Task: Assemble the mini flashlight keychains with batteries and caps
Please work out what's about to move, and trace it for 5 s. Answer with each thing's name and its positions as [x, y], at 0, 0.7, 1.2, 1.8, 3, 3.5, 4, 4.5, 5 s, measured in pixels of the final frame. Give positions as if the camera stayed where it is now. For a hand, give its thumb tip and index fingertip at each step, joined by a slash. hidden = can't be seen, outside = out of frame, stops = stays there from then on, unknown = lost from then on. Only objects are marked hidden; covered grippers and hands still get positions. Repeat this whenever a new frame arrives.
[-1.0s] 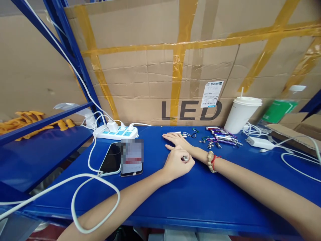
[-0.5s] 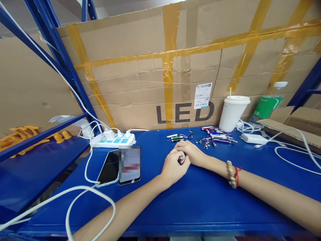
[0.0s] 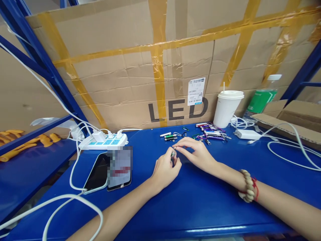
silver button battery: [174, 147] [177, 150] [174, 156] hidden hidden hidden hidden hidden hidden
right hand: [177, 148]/[173, 148] [181, 152]/[179, 150] [178, 159]/[175, 159] [211, 143]/[209, 140] unknown

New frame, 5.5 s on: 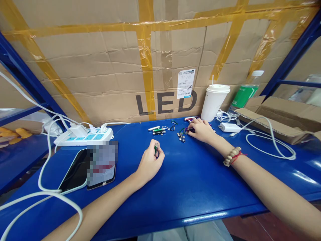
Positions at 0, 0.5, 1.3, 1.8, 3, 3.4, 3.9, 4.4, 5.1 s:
green mini flashlight body: [156, 151] [156, 151] [156, 151] [156, 151] [155, 149] [155, 150] [151, 146] [155, 147] [162, 147]
small flashlight end cap: hidden hidden hidden hidden [180, 135] [168, 142] [168, 134] [163, 141] [166, 143]
left hand: [162, 151]/[160, 150] [162, 152]/[159, 150] [162, 152]/[160, 150] [162, 150]/[160, 150] [161, 150]/[159, 148] [160, 151]/[159, 149] [154, 142]/[155, 145] [159, 145]/[161, 151] [163, 148]/[167, 150]
right hand: [188, 131]/[189, 130] [189, 129]/[186, 129] [180, 132]/[180, 136] [180, 141]/[180, 139] [178, 139]/[180, 138] [167, 144]/[167, 142] [169, 136]/[166, 132] [165, 142]/[160, 140] [168, 143]/[163, 141]

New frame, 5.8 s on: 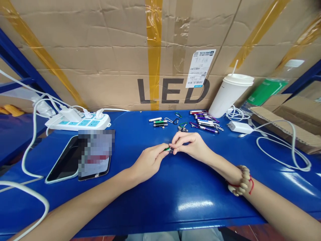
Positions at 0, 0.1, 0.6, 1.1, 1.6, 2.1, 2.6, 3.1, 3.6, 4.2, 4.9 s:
green mini flashlight body: [168, 149] [167, 150] [166, 149] [162, 150] [163, 147] [164, 146] [163, 150] [162, 150] [160, 152] [163, 147] [162, 145]
small flashlight end cap: [171, 150] [171, 151] [170, 149] [168, 147] [169, 145] [168, 145] [169, 149] [168, 149] hidden hidden [166, 143]
left hand: [167, 151]/[173, 154] [167, 151]/[173, 155] [166, 150]/[172, 149] [166, 150]/[171, 145] [165, 148]/[171, 144] [164, 147]/[170, 143] [166, 152]/[168, 153] [165, 151]/[165, 153] [167, 152]/[165, 153] [166, 149]/[170, 142] [164, 147]/[168, 144]
right hand: [171, 150]/[171, 152] [171, 151]/[172, 154] [169, 152]/[174, 154] [168, 147]/[176, 151] [170, 145]/[173, 148] [170, 147]/[170, 146] [168, 150]/[173, 153] [168, 147]/[175, 152] [163, 151]/[169, 154] [167, 144]/[168, 146] [168, 143]/[167, 143]

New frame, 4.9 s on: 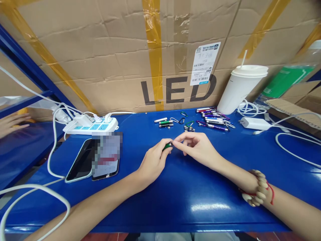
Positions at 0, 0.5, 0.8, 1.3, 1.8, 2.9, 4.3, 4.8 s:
green mini flashlight body: [168, 146] [170, 146] [171, 148] [172, 151] [173, 151] [169, 146] [166, 151] [167, 149]
small flashlight end cap: [172, 144] [174, 144] [175, 147] [175, 150] [175, 150] [173, 145] stops
left hand: [170, 147]/[174, 144] [171, 148]/[176, 149] [172, 149]/[178, 149] [172, 153]/[176, 158] [172, 153]/[179, 149] [170, 147]/[175, 148] stops
right hand: [173, 143]/[173, 144] [177, 148]/[174, 146] [176, 150]/[178, 152] [176, 153]/[180, 156] [175, 152]/[182, 155] [176, 148]/[171, 139] [184, 135]/[184, 124] [192, 129]/[185, 129]

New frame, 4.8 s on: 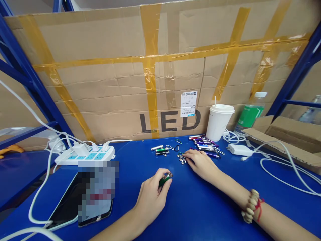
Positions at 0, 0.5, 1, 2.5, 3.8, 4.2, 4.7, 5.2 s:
green mini flashlight body: [165, 179] [164, 181] [164, 179] [159, 180] [158, 181] [160, 180] [162, 184] [166, 184]
green carabiner clip: [180, 155] [181, 158] [188, 156] [170, 178] [170, 175] [172, 181] [172, 170] [170, 170]
small flashlight end cap: [169, 175] [169, 176] [168, 174] [160, 173] [157, 174] [160, 173] [163, 176] [167, 180]
left hand: [169, 178]/[170, 177] [170, 180]/[172, 178] [169, 176]/[171, 184] [166, 176]/[163, 182] [167, 177]/[161, 181] [168, 177]/[163, 182] [170, 179]/[165, 182] [172, 183]/[171, 189]
right hand: [187, 157]/[181, 157] [184, 160]/[183, 161] [185, 156]/[183, 158] [171, 185]/[165, 182] [169, 181]/[159, 173] [171, 188]/[167, 186] [174, 176]/[169, 176] [174, 178]/[165, 171]

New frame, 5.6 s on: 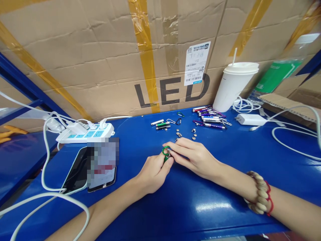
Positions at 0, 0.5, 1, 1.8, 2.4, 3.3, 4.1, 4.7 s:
green mini flashlight body: [166, 157] [162, 152] [166, 156] [195, 129] [209, 122] [208, 127] [210, 125] [212, 131]
green carabiner clip: [167, 150] [169, 146] [168, 145] [200, 117] [214, 120] hidden hidden [226, 136]
small flashlight end cap: [167, 153] [163, 146] hidden hidden hidden hidden hidden hidden
left hand: [172, 157]/[168, 169] [166, 149]/[167, 157] [166, 148]/[173, 145] [166, 149]/[166, 136] [167, 149]/[170, 142] [170, 152]/[173, 145] [171, 155]/[175, 149] [170, 158]/[176, 150]
right hand: [173, 155]/[164, 148] [173, 150]/[163, 141] [166, 165]/[164, 159] [191, 123]/[189, 115] [205, 123]/[200, 119] [212, 131]/[206, 130] [209, 126]/[204, 125] [170, 144]/[166, 129]

